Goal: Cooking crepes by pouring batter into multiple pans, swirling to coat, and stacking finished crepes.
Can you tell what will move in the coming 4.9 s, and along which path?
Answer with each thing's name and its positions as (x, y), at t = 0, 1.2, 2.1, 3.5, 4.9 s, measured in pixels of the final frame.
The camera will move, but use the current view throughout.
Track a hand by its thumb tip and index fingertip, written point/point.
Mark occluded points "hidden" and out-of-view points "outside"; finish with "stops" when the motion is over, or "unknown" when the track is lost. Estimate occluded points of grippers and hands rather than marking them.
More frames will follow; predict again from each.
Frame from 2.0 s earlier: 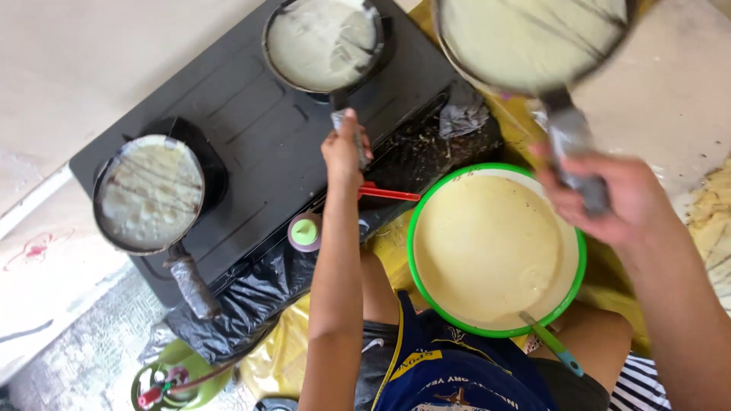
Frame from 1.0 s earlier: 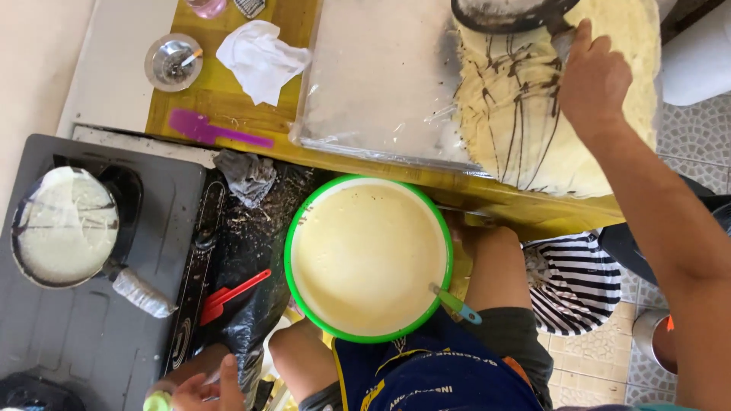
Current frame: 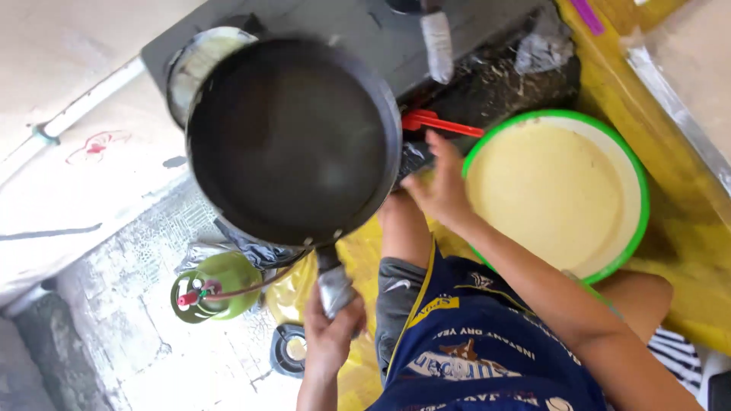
black frying pan with wrapped handle: (294, 142) (515, 186) outside outside (500, 153)
chocolate squeeze bottle with green cap: hidden (617, 226) (350, 147) stops
ladle with green handle: (579, 286) (579, 286) (579, 286) (579, 286) (644, 246)
plastic-covered tray of stacked crepes: (694, 80) (694, 80) (694, 80) outside outside
left hand: (359, 298)/(350, 274) (467, 278)/(456, 276) (399, 228)/(394, 223) (592, 108)/(593, 90) (444, 226)/(424, 236)
right hand: (405, 178)/(427, 136) (576, 237)/(621, 213) (403, 194)/(434, 134) outside (692, 287)/(698, 276)

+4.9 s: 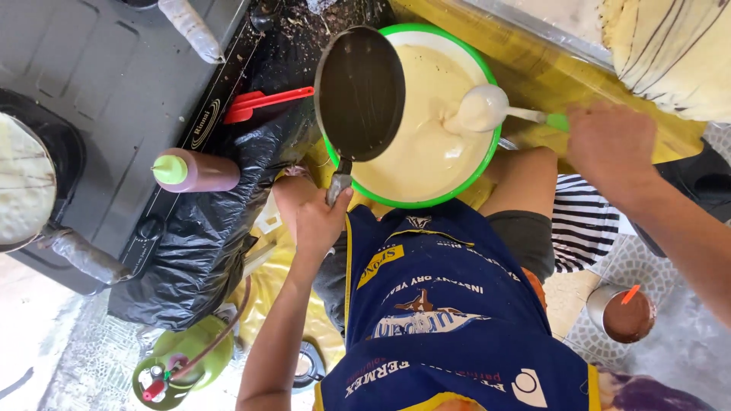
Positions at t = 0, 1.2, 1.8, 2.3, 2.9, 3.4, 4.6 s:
black frying pan with wrapped handle: (360, 95) (365, 70) (436, 93) (456, 101) (475, 65) (399, 84) (407, 103)
ladle with green handle: (528, 114) (457, 62) (492, 81) (534, 74) (490, 96) (506, 145) (494, 204)
left hand: (347, 191)/(337, 209) (368, 178)/(379, 187) (398, 148)/(392, 173) (409, 191)/(406, 202) (431, 193)/(428, 198) (358, 168)/(335, 176) (373, 198)/(377, 210)
right hand: (582, 130)/(583, 117) (542, 109)/(527, 72) (553, 141)/(560, 103) (576, 143)/(588, 103) (575, 155)/(571, 117) (546, 179)/(545, 163) (332, 240)/(325, 231)

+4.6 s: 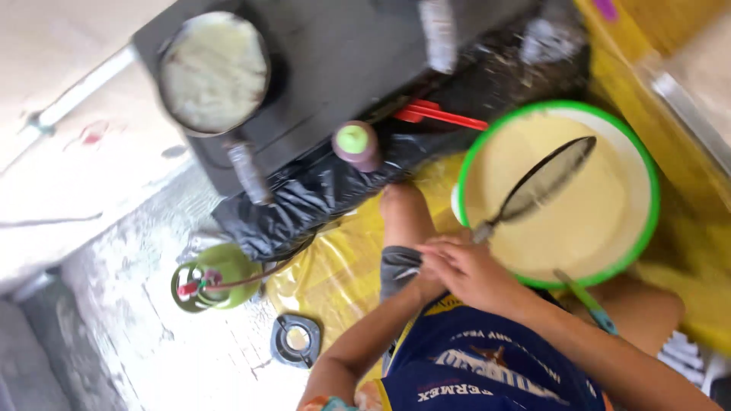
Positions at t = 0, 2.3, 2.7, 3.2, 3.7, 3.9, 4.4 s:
black frying pan with wrapped handle: (547, 179) (219, 91) stops
black frying pan with wrapped handle: (214, 73) outside outside (189, 200) (398, 161) (552, 211) (600, 252)
chocolate squeeze bottle with green cap: (358, 145) (358, 145) (358, 145) (345, 177) (577, 203) (665, 306) (712, 330)
right hand: (431, 263)/(425, 251) outside outside/(697, 241) (345, 213)/(367, 153) (540, 197)/(586, 166) (598, 294)/(639, 255) (654, 334)/(689, 319)

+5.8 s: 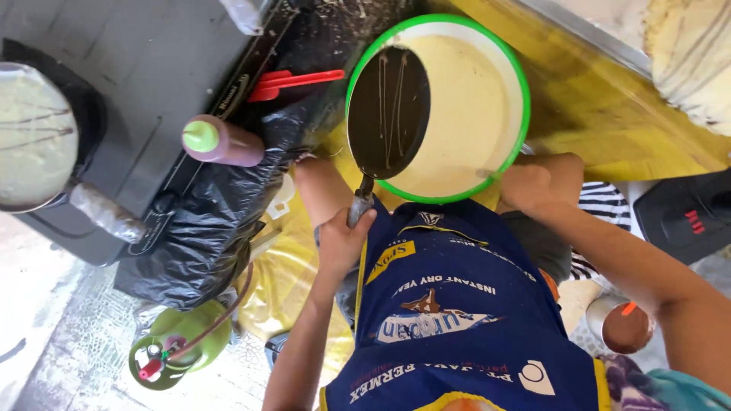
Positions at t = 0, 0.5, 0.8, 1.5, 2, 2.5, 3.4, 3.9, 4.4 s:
black frying pan with wrapped handle: (388, 112) (406, 110) (411, 102) (401, 101) (463, 77) (496, 122) (469, 96) (564, 96) (480, 105)
ladle with green handle: (489, 179) (541, 127) (502, 133) (499, 83) (508, 119) (531, 112) (561, 101) (511, 172) (487, 186)
left hand: (371, 210)/(350, 231) (359, 195)/(339, 199) (364, 173)/(358, 200) (366, 190)/(379, 207) (400, 161)/(408, 188) (415, 201)/(404, 221) (393, 196)/(379, 208) (384, 195)/(357, 212) (379, 184)/(358, 200)
right hand: (506, 194)/(514, 190) (598, 148)/(601, 138) (564, 167)/(568, 136) (559, 132)/(558, 92) (566, 171)/(572, 132) (570, 169)/(583, 139) (588, 167)/(609, 141) (534, 188)/(532, 189) (494, 197)/(500, 203)

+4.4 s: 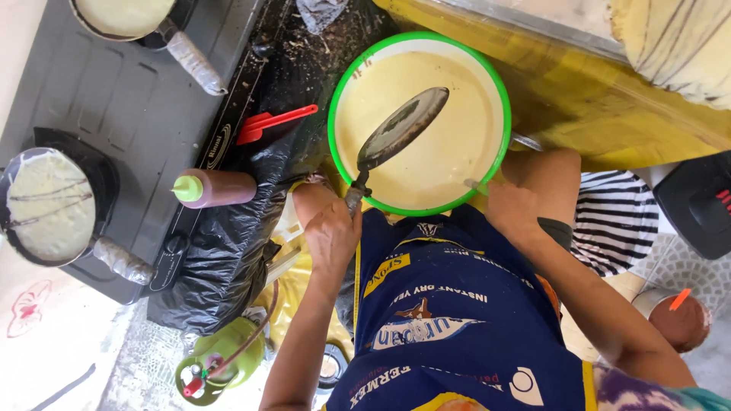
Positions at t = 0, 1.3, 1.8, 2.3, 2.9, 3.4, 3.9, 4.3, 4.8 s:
black frying pan with wrapped handle: (123, 10) outside (513, 12) outside outside (289, 77) (283, 147) (313, 139) (320, 139)
black frying pan with wrapped handle: (403, 128) outside outside (135, 2) stops
ladle with green handle: (477, 186) (488, 203) stops
chocolate-striped crepe: (123, 10) outside (506, 21) outside outside stops
left hand: (357, 199)/(339, 217) (215, 88)/(238, 101) (175, 74)/(220, 75) (312, 215)/(338, 230) (420, 166)/(423, 156) (397, 213)/(388, 198) (348, 254)/(344, 249) (371, 243)/(366, 240) (376, 242)/(373, 238)
right hand: (490, 196)/(497, 201) outside (607, 130)/(555, 115) outside (645, 16)/(643, 13) (542, 115)/(532, 99) outside outside outside

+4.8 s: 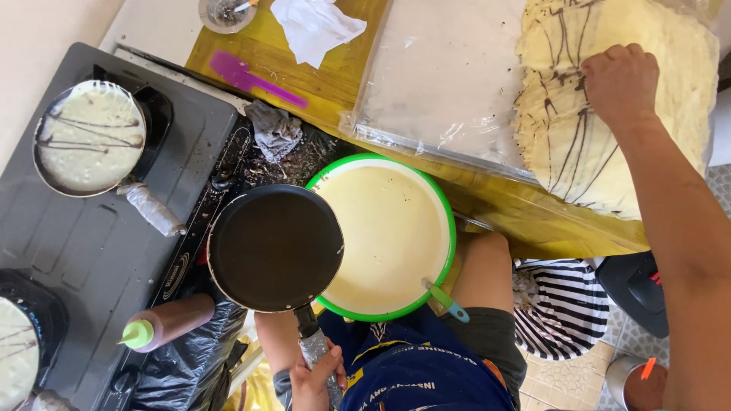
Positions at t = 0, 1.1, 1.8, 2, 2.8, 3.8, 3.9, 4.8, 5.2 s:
black frying pan with wrapped handle: (275, 248) (287, 241) (77, 309) outside (363, 267) outside (53, 368) (304, 241) (316, 229)
chocolate squeeze bottle with green cap: (169, 322) (169, 322) (171, 320) (172, 320) (419, 285) (168, 311) (167, 311) (156, 313) (156, 313)
ladle with green handle: (441, 297) (441, 297) (441, 297) (441, 297) (441, 297) (441, 297) (441, 297) (444, 243) (382, 260)
left hand: (335, 351)/(333, 346) (340, 345)/(337, 338) outside/(236, 409) outside (365, 362)/(365, 368) outside outside (296, 324)/(284, 341) (299, 298)/(305, 313)
right hand: (592, 67)/(594, 69) (595, 42)/(600, 51) (279, 298)/(247, 256) (184, 343)/(176, 286) (417, 290)/(410, 240) (194, 328)/(174, 275) (239, 311)/(213, 260) (505, 253)/(496, 235) (451, 277)/(444, 246)

